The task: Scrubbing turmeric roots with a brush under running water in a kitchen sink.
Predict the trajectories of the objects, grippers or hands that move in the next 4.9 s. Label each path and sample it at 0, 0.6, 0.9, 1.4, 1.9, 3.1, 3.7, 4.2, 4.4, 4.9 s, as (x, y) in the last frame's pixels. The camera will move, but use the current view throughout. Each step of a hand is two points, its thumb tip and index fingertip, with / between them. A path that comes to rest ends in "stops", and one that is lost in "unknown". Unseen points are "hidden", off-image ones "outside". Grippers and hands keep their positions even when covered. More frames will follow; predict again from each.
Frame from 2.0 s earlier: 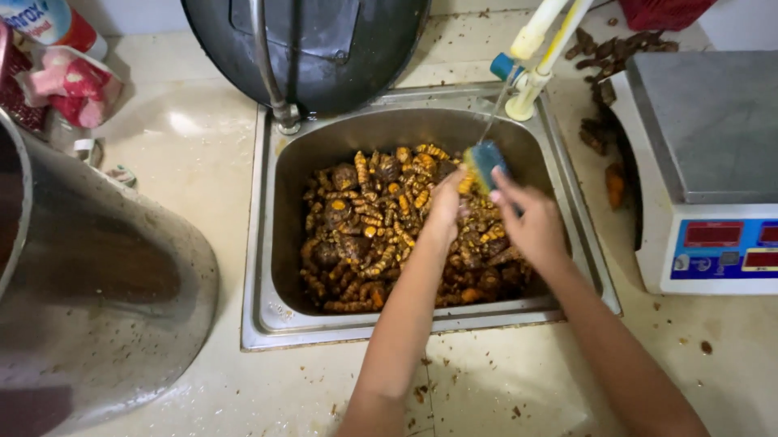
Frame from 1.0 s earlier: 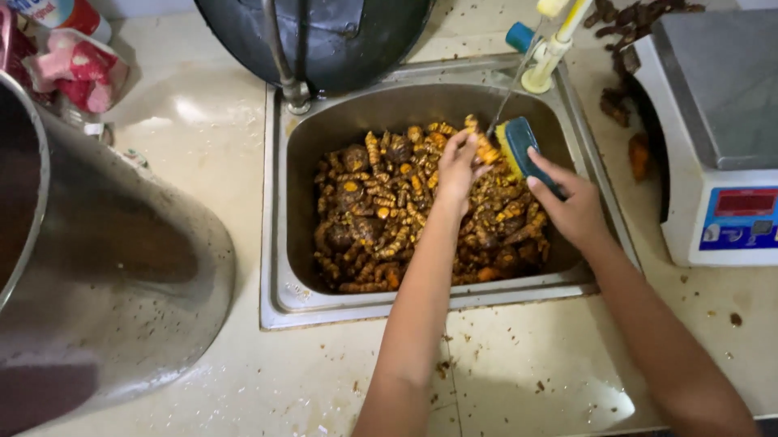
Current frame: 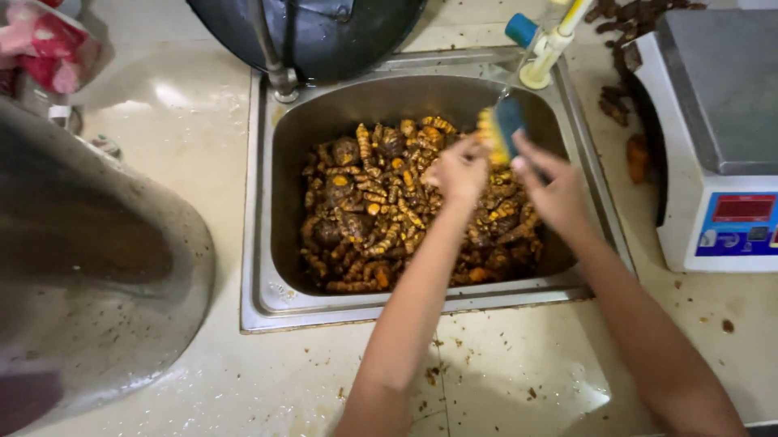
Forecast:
teal scrub brush with yellow bristles: (504, 130) (496, 136) (516, 136) (490, 153) (485, 149) (523, 128) (490, 144) (526, 123) (520, 124) (504, 135)
ridged orange turmeric root: (485, 134) (476, 137) (484, 141) (470, 130) (460, 145) (481, 127) (476, 121) stops
left hand: (488, 152)/(484, 142) (480, 147)/(471, 136) (477, 141)/(485, 133) (464, 127)/(472, 129) (458, 128)/(462, 133) (483, 136)/(473, 109) (469, 140)/(465, 134) (483, 129)/(458, 117) (474, 123)/(458, 108) (473, 123)/(471, 113)
right hand: (517, 163)/(518, 136) (505, 163)/(503, 137) (525, 158)/(528, 124) (507, 186)/(499, 157) (500, 183)/(496, 153) (525, 159)/(533, 128) (503, 176)/(504, 151) (530, 147)/(540, 119) (527, 153)/(535, 123) (512, 165)/(514, 133)

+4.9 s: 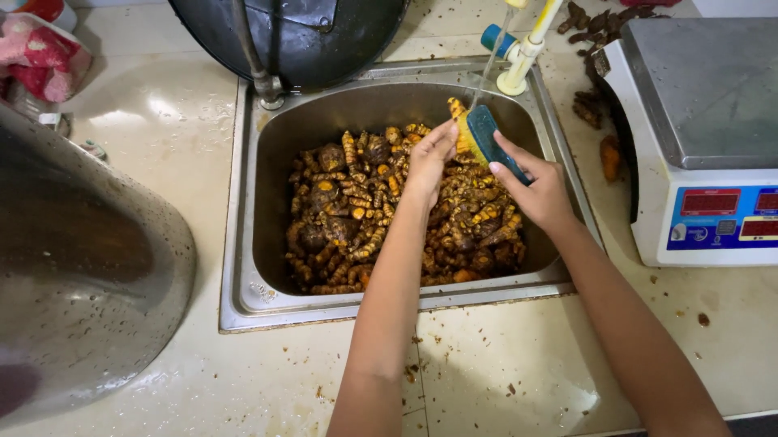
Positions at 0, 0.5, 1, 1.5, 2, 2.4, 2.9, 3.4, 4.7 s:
teal scrub brush with yellow bristles: (485, 137) (482, 131) (492, 131) (483, 143) (488, 144) (486, 145) (490, 129) (483, 150) (460, 156)
ridged orange turmeric root: (459, 124) (463, 138) (467, 127) (459, 140) (460, 131) (457, 133) (461, 133) (456, 156) (436, 163)
left hand: (457, 128)/(456, 119) (472, 146)/(467, 138) (460, 130)/(467, 121) (461, 132)/(466, 124) (454, 132)/(457, 123) (454, 137)/(454, 129) (469, 140)/(463, 126) (467, 166)/(458, 157) (439, 170)/(436, 150)
right hand: (493, 166)/(494, 135) (493, 165)/(493, 136) (498, 166)/(501, 134) (496, 176)/(492, 148) (498, 174)/(498, 143) (496, 180)/(494, 150) (494, 164)/(495, 127) (494, 184)/(491, 155) (479, 198)/(474, 173)

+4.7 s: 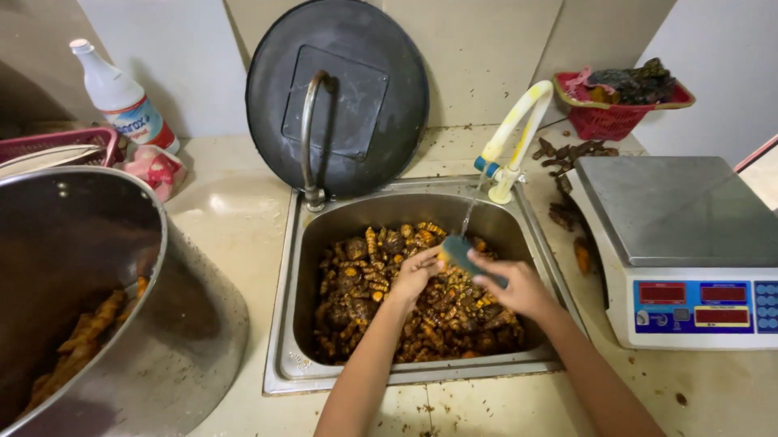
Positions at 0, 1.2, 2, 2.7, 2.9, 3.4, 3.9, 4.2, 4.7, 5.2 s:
teal scrub brush with yellow bristles: (461, 254) (461, 251) (453, 257) (463, 239) (451, 249) (464, 235) (460, 234) (463, 231) (446, 256) (449, 251)
ridged orange turmeric root: (442, 257) (444, 255) (433, 257) (440, 243) (434, 248) (444, 241) (437, 238) (437, 236) (438, 231) (443, 238)
left hand: (445, 263)/(442, 246) (448, 262)/(442, 244) (434, 267)/(430, 255) (438, 257)/(433, 243) (437, 257)/(434, 243) (441, 254)/(439, 236) (434, 249)/(434, 231) (432, 248)/(433, 230) (421, 243)/(428, 234) (429, 246)/(432, 235)
right hand: (477, 287)/(472, 267) (478, 281)/(468, 257) (470, 285)/(462, 264) (474, 268)/(472, 248) (470, 282)/(465, 261) (476, 268)/(474, 245) (470, 267)/(468, 245) (474, 264)/(473, 239) (463, 284)/(454, 261) (461, 279)/(458, 261)

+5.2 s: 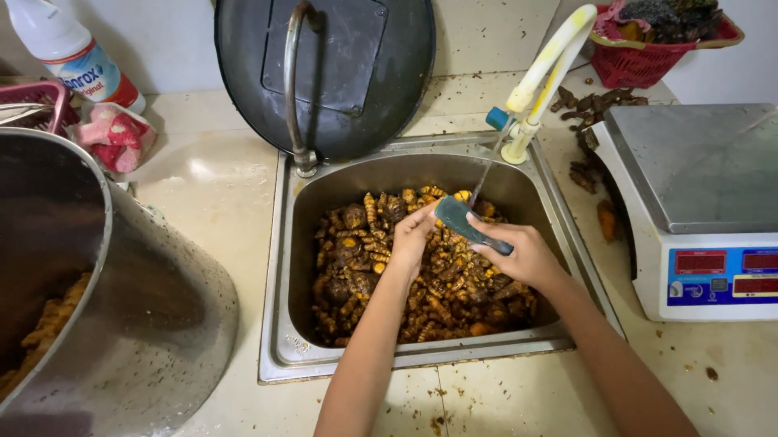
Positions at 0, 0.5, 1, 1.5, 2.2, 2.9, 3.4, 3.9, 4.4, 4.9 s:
teal scrub brush with yellow bristles: (459, 220) (456, 222) (466, 205) (458, 215) (481, 197) (454, 223) (456, 218) (447, 253) (501, 185) (518, 180)
ridged orange turmeric root: (451, 204) (446, 198) (439, 203) (441, 196) (445, 196) (440, 196) (440, 193) (439, 195) (473, 214) (483, 215)
left hand: (435, 213)/(438, 201) (429, 208)/(432, 199) (429, 208)/(429, 197) (428, 208)/(430, 197) (429, 204)/(434, 193) (427, 203)/(426, 194) (425, 203)/(426, 195) (425, 203)/(427, 193) (459, 218)/(463, 210) (480, 237)/(473, 211)
right hand: (473, 251)/(471, 231) (476, 252)/(469, 231) (485, 238)/(480, 213) (476, 252)/(474, 233) (487, 229)/(489, 200) (477, 251)/(467, 228) (475, 254)/(467, 228) (470, 274)/(455, 250) (483, 221)/(512, 177) (495, 212)/(530, 177)

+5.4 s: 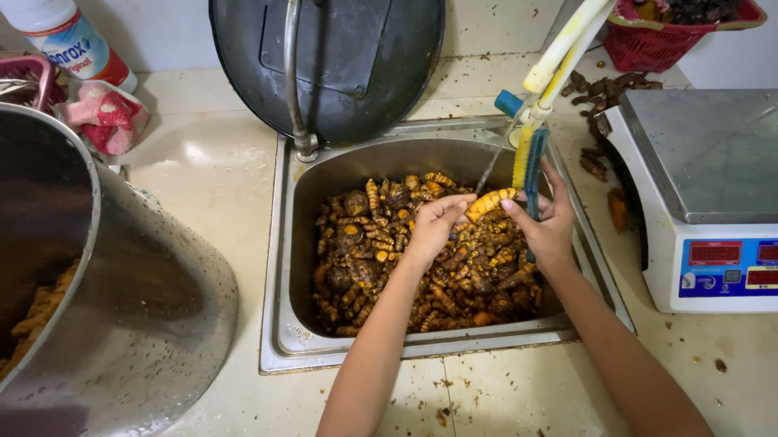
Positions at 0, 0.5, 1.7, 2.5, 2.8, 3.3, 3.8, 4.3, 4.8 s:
teal scrub brush with yellow bristles: (530, 166) (533, 164) (521, 168) (467, 207) (511, 176) (499, 183) (526, 176) (479, 190) (506, 181)
ridged orange turmeric root: (490, 203) (493, 196) (457, 174) (456, 182) (465, 181) (463, 186) (458, 186) (451, 186) (459, 189)
left hand: (464, 204)/(473, 193) (474, 207)/(472, 200) (453, 199)/(450, 176) (442, 200)/(444, 179) (452, 198)/(453, 179) (440, 192)/(455, 184) (439, 192)/(450, 192) (432, 191)/(444, 191) (439, 195)/(451, 193)
right hand: (505, 198)/(543, 162) (507, 196)/(547, 160) (511, 195)/(533, 161) (492, 245)/(476, 210) (526, 216)/(523, 169) (508, 214)/(509, 178) (535, 213)/(536, 171) (507, 222)/(490, 191) (521, 223)/(513, 174)

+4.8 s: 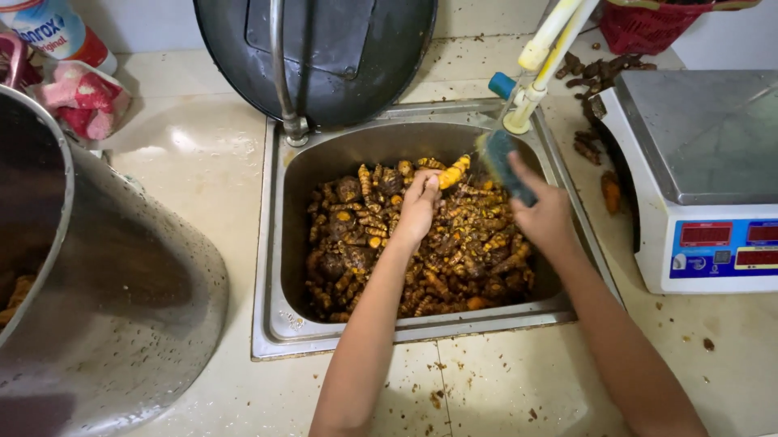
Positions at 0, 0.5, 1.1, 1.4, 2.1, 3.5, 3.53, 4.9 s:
teal scrub brush with yellow bristles: (501, 163) (518, 150) (523, 149) (517, 153) (497, 166) (485, 166) (485, 166) (501, 160)
ridged orange turmeric root: (453, 172) (480, 184) (482, 187) (472, 183) (441, 162) (451, 165) (452, 165) (460, 172)
left hand: (433, 178)/(445, 177) (467, 190)/(476, 180) (465, 189)/(475, 185) (449, 176)/(465, 188) (433, 171)/(445, 173) (448, 183)/(442, 169) (447, 182)/(442, 168) (445, 179)/(451, 176)
right hand: (515, 205)/(508, 155) (499, 180)/(529, 145) (504, 184)/(536, 145) (512, 188)/(529, 149) (500, 193)/(505, 162) (493, 199)/(494, 174) (493, 202)/(492, 176) (502, 191)/(513, 155)

